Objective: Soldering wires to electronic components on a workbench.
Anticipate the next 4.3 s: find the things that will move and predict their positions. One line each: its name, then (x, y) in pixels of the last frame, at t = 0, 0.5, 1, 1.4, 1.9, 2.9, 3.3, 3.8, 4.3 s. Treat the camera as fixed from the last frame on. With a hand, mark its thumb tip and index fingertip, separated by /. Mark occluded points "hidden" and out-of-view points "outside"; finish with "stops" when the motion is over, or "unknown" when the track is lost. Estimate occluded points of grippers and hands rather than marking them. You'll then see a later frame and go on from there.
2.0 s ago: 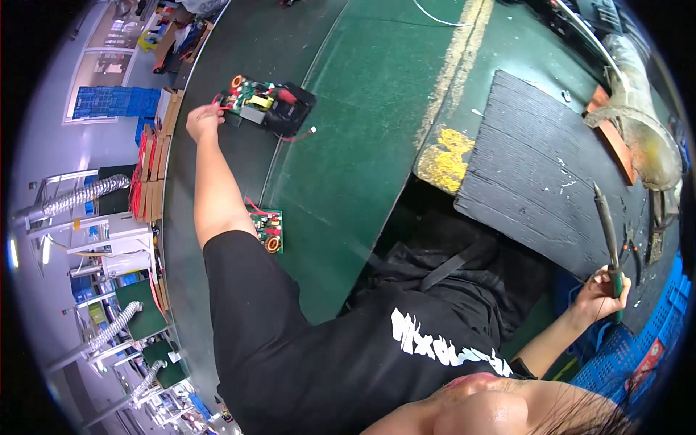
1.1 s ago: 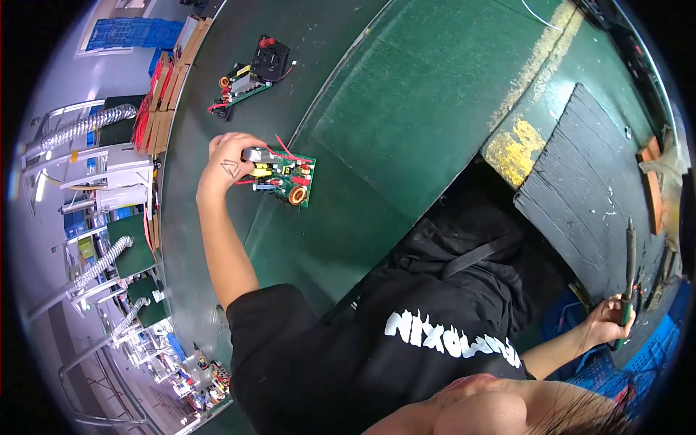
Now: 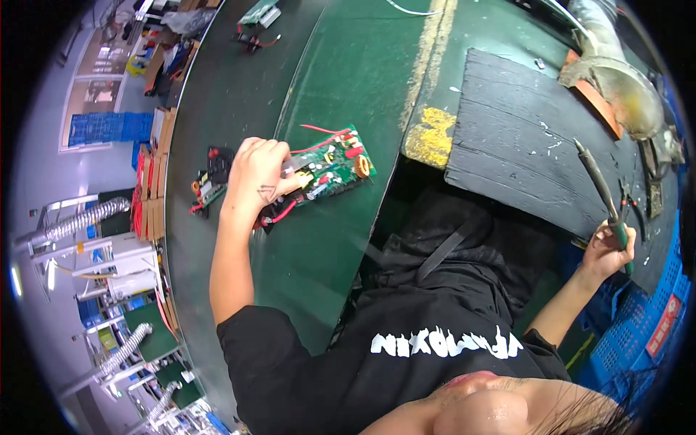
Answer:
green-handled soldering iron: (605, 198) (599, 210) (594, 205) (595, 205) (598, 206) (600, 206) (601, 206) (618, 212) (615, 212)
green circuit board with red wires: (315, 176) (353, 129) stops
green circuit board with red wires: (259, 18) (259, 18) (259, 18) (259, 18) (259, 18) (259, 18) (243, 55) (232, 86) (246, 61)
black socket panel: hidden hidden outside outside (518, 64) (554, 83) stops
left hand: (289, 170)/(280, 158) (337, 104)/(341, 91) outside outside (473, 45)/(469, 47) (513, 47)/(505, 55) (278, 24)/(274, 20) (232, 106)/(210, 77) (236, 83)/(225, 38)
right hand: (631, 237)/(622, 233) (629, 248)/(620, 241) (629, 245)/(617, 235) (628, 244)/(617, 235) (628, 244)/(618, 232) (630, 249)/(620, 239) (629, 253)/(619, 240) (632, 249)/(623, 245) (631, 247)/(622, 242)

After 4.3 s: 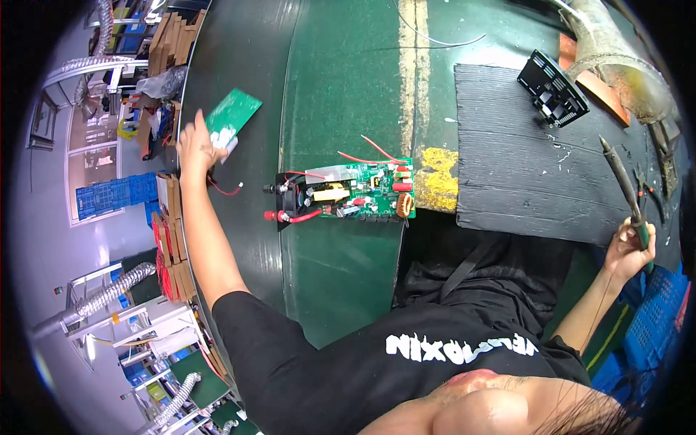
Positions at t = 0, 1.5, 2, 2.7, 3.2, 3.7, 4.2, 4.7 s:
green-handled soldering iron: (630, 198) (620, 196) (615, 199) (601, 199) (599, 192) stops
green circuit board with red wires: (226, 128) (328, 44) stops
silver solder wire: (433, 41) (459, 39) (469, 105) (463, 91) (457, 95) (456, 96) stops
left hand: (223, 152)/(197, 110) (437, 49)/(453, 39) (516, 153)/(530, 143) (523, 142)/(519, 141) stops
right hand: (650, 232)/(640, 230) (649, 235)/(640, 230) (650, 238)/(639, 230) (648, 236)/(635, 225) (644, 226)/(630, 215) stops

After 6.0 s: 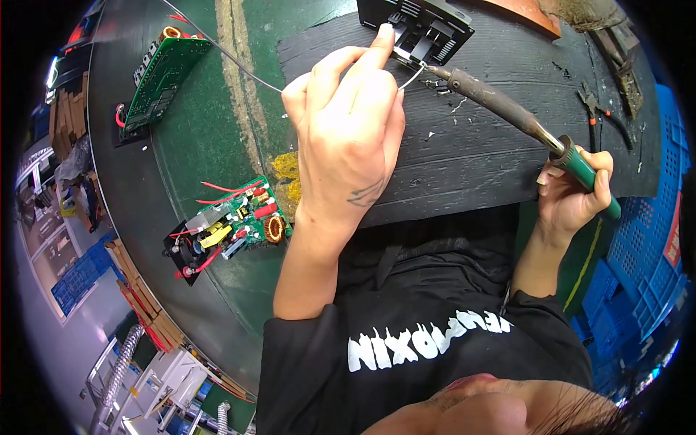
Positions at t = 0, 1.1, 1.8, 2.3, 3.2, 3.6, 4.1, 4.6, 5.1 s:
green circuit board with red wires: (226, 226) (226, 226) (226, 226) (226, 226) (225, 239) (226, 236) (231, 266) (265, 193) (284, 179)
silver solder wire: (272, 87) (271, 86) (133, 151) (246, 38) stops
left hand: (395, 96)/(387, 95) (393, 94)/(390, 86) (207, 155)/(203, 146) (238, 193)/(224, 190) (243, 166)/(236, 158) (231, 173)/(230, 169) (196, 209)/(191, 199) (367, 107)/(371, 94) (398, 101)/(404, 85)

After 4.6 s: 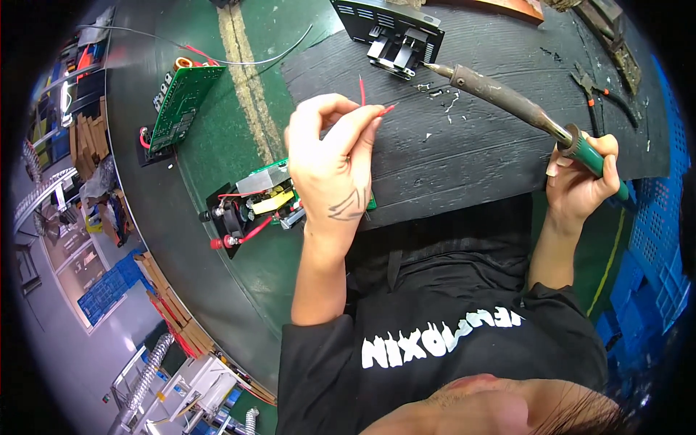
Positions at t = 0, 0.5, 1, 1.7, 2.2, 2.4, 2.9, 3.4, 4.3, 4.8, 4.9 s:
green-handled soldering iron: (539, 120) (538, 121) (538, 121) (531, 124) (526, 122) (528, 121) (528, 120) (526, 119) (525, 125) stops
green circuit board with red wires: (277, 199) (290, 191) (292, 189) (293, 185) stops
black socket panel: (390, 36) (390, 36) (390, 36) (401, 43) (400, 47) (401, 46) (404, 46) (403, 49) (409, 43) stops
left hand: (366, 117)/(366, 105) (390, 109)/(393, 93) (390, 107)/(391, 100) (395, 99)/(388, 97) (392, 103)/(388, 100) (391, 105)/(388, 101) (389, 102)/(388, 100) (384, 103)/(380, 99) (386, 99)/(381, 92) stops
right hand: (616, 160)/(593, 149) (616, 159)/(594, 147) (617, 160)/(594, 146) (609, 166)/(584, 148) (606, 159)/(582, 143) (607, 159)/(583, 143) (606, 158)/(582, 142) (603, 157)/(580, 143) (587, 183)/(580, 153) stops

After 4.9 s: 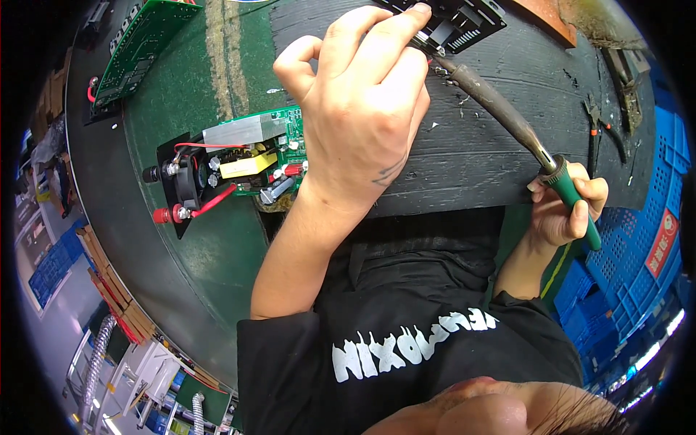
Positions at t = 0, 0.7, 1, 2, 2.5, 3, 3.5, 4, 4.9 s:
green-handled soldering iron: (530, 138) (536, 143) (540, 145) stops
black socket panel: (451, 18) (446, 20) (446, 20) (433, 5) stops
left hand: (403, 73)/(403, 60) (410, 74)/(412, 58) (414, 72)/(415, 53) (345, 60)/(330, 37) (386, 95)/(381, 66) (393, 97)/(389, 62) (405, 109)/(401, 54) (387, 89)/(398, 51) (417, 81)/(426, 75)
right hand: (583, 209)/(580, 182) (592, 214)/(585, 189) (597, 213)/(586, 189) (601, 206)/(588, 187) stops

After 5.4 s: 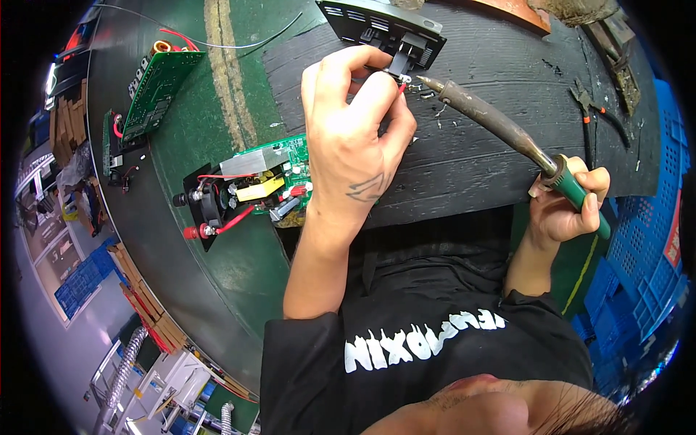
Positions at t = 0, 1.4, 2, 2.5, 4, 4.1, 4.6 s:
green-handled soldering iron: (524, 144) (514, 141) (524, 138) (558, 168) (548, 148) (542, 140) (534, 135)
black socket panel: (384, 33) (374, 42) (374, 43) (372, 40) (375, 31) stops
left hand: (395, 97)/(394, 95) (396, 100)/(393, 92) (393, 93)/(389, 83) (393, 90)/(382, 79) (384, 118)/(369, 98) (382, 118)/(377, 103) (385, 109)/(387, 99)
right hand: (596, 202)/(582, 175) (590, 192)/(573, 168) (594, 194)/(579, 172) (608, 228)/(595, 210) (612, 210)/(597, 189) (613, 203)/(597, 179) (607, 189)/(590, 167)

